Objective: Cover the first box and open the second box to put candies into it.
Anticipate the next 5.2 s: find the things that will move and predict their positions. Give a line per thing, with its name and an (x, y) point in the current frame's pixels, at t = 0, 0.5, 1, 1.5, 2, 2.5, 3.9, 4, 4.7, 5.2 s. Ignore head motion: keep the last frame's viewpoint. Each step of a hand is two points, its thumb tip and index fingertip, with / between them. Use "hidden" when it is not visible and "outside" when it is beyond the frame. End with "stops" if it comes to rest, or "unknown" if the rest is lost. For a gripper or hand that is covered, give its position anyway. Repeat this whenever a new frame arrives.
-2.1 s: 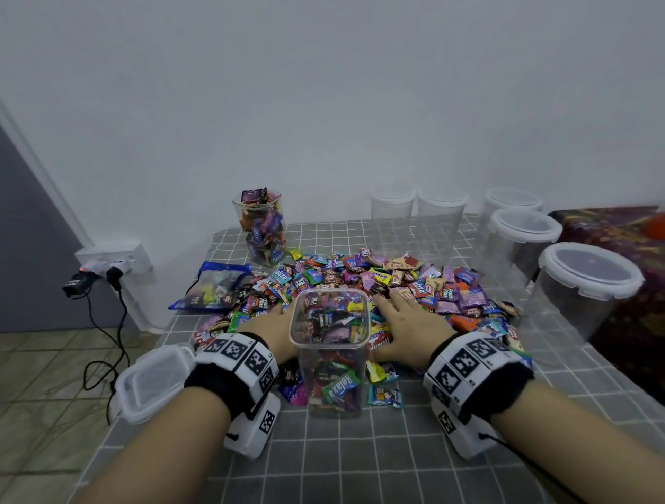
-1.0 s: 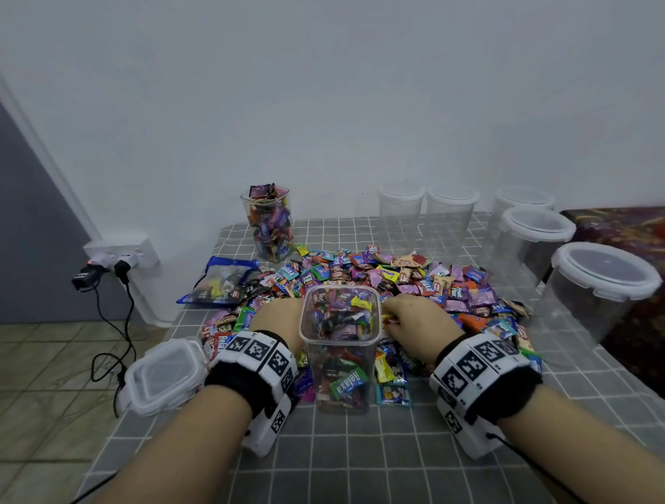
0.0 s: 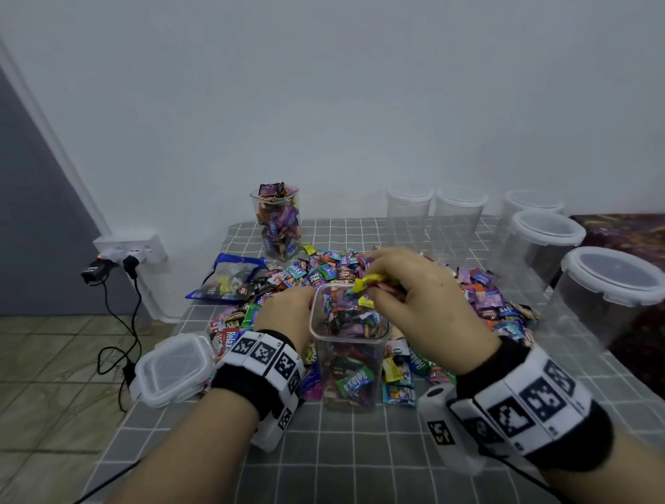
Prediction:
handful of candies with a blue and red wrapper: hidden hidden (306, 302) (337, 263) (349, 296) hidden hidden hidden hidden hidden
handful of candies with a dark wrapper: hidden hidden hidden hidden hidden hidden hidden hidden (407, 318) (422, 294)
left hand: (319, 300)/(315, 306) (325, 301)/(321, 306) (318, 289)/(309, 304) (336, 269)/(334, 279) (378, 300)/(370, 298) (351, 257)/(353, 267) (309, 328)/(303, 334) (308, 327)/(302, 334) (312, 311)/(311, 320) (315, 305)/(311, 314)
right hand: (370, 289)/(366, 284) (341, 309)/(334, 256) (344, 355)/(359, 280) (344, 354)/(363, 290) (345, 354)/(355, 295) (344, 360)/(355, 289) (391, 349)/(390, 315) (394, 344)/(392, 317) (414, 317)/(404, 320) (418, 293)/(411, 299)

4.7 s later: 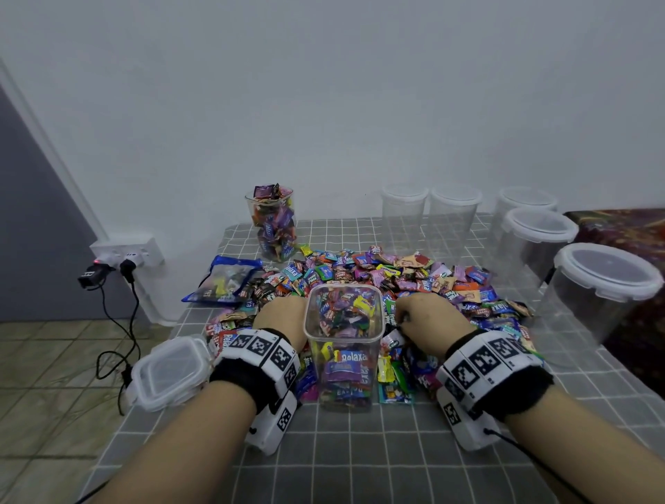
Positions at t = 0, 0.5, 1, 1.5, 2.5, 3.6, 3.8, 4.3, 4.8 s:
handful of candies with a dark wrapper: (402, 317) (417, 293) (379, 248) (340, 296) hidden hidden hidden hidden hidden
left hand: (308, 312)/(307, 321) (311, 305)/(307, 315) (312, 305)/(310, 311) (316, 301)/(310, 312) (357, 273)/(364, 281) (302, 330)/(295, 291) (300, 396)/(302, 317) (307, 367)/(312, 330) (304, 322)/(312, 320)
right hand: (409, 316)/(399, 319) (412, 292)/(405, 298) (361, 249)/(357, 249) (340, 304)/(331, 295) (339, 349)/(352, 276) (384, 369)/(379, 278) (410, 386)/(391, 297) (392, 396)/(372, 323) (392, 353)/(383, 339)

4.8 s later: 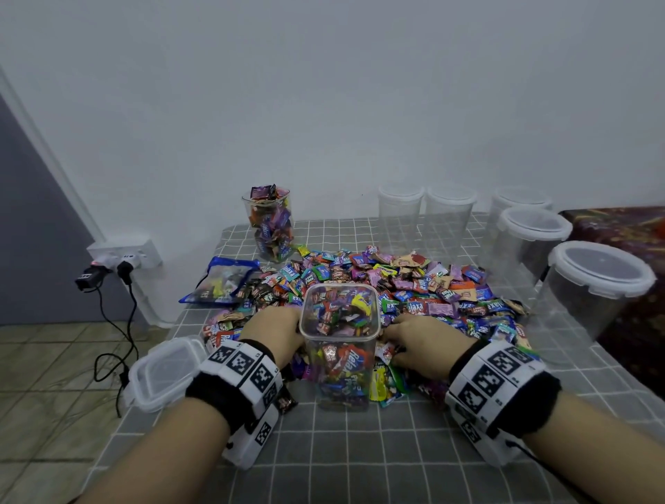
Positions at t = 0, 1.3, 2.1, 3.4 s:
handful of candies with a dark brown wrapper: (393, 348) (400, 252) (349, 304) hidden
handful of candies with blue and yellow wrappers: hidden (298, 310) (299, 309) (332, 280)
left hand: (302, 322)/(309, 320) (315, 306)/(305, 307) (312, 305)/(307, 305) (350, 287)/(349, 264)
right hand: (389, 353)/(380, 339) (397, 258)/(396, 261) (348, 305)/(338, 302) (343, 352)/(356, 278)

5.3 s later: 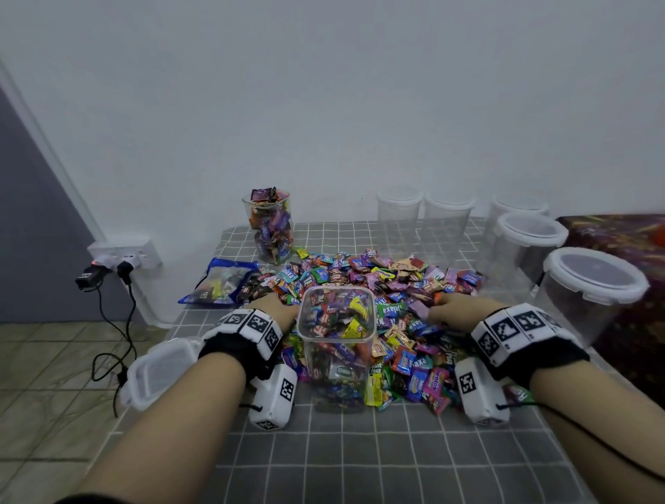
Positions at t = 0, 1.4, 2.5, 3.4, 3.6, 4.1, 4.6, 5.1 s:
handful of candies with a dark blue wrapper: hidden (411, 327) (375, 267) hidden hidden hidden hidden hidden
handful of candies with brown and blue wrappers: hidden hidden (286, 310) (282, 309) (280, 304) (333, 272) hidden hidden
left hand: (306, 304)/(286, 316) (291, 329)/(291, 334) (295, 304)/(294, 302) (293, 304)/(293, 307) (291, 298)/(294, 300) (342, 267)/(348, 269) (366, 295)/(344, 311) (286, 272)/(289, 276)
right hand: (427, 319)/(433, 317) (411, 328)/(405, 321) (368, 266)/(357, 253) (325, 344)/(351, 261) (330, 351)/(349, 273) (334, 351)/(347, 278) (330, 351)/(341, 294) (344, 369)/(363, 276)

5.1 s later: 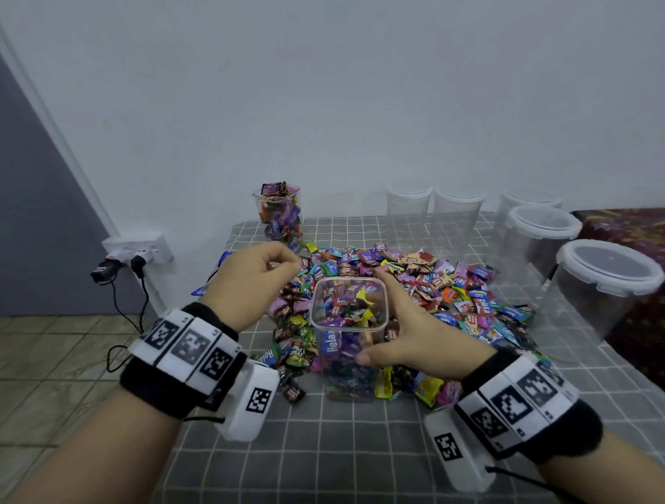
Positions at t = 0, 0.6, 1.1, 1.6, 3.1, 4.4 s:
left hand: (298, 263)/(301, 266) (302, 364)/(283, 331) (268, 314)/(264, 326) (283, 342)/(282, 351) (301, 326)/(300, 335) (299, 312)/(301, 321)
right hand: (356, 358)/(374, 267) (425, 400)/(411, 313) (420, 368)/(423, 316) (418, 363)/(423, 362) (408, 324)/(398, 323) (400, 325)/(391, 316)

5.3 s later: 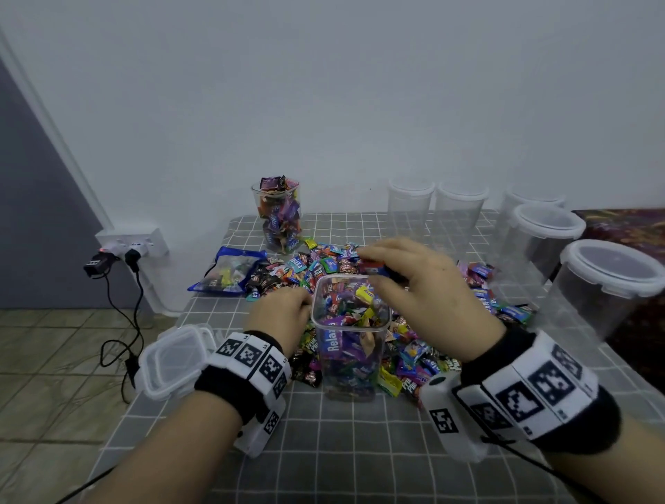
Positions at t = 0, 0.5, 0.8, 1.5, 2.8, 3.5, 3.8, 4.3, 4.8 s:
handful of candies with red and blue wrappers: (376, 268) (352, 300) (351, 307) stops
handful of candies with a yellow-green wrapper: hidden hidden (299, 303) (320, 270) hidden hidden hidden hidden hidden
handful of mixed wrapped candies: hidden hidden hidden hidden hidden hidden hidden (393, 332) (402, 318)
left hand: (310, 296)/(311, 298) (314, 297)/(313, 299) (303, 294)/(307, 298) (333, 262)/(340, 267) (312, 337)/(301, 292) (319, 361)/(314, 336) (313, 342)/(307, 337) (302, 313)/(303, 321) (298, 290)/(303, 295)
right hand: (368, 272)/(354, 249) (344, 306)/(326, 284) (347, 332)/(362, 251) (349, 353)/(356, 294) (386, 351)/(382, 301) (377, 365)/(366, 297) (380, 353)/(367, 318) (394, 329)/(389, 332) (404, 304)/(395, 307)

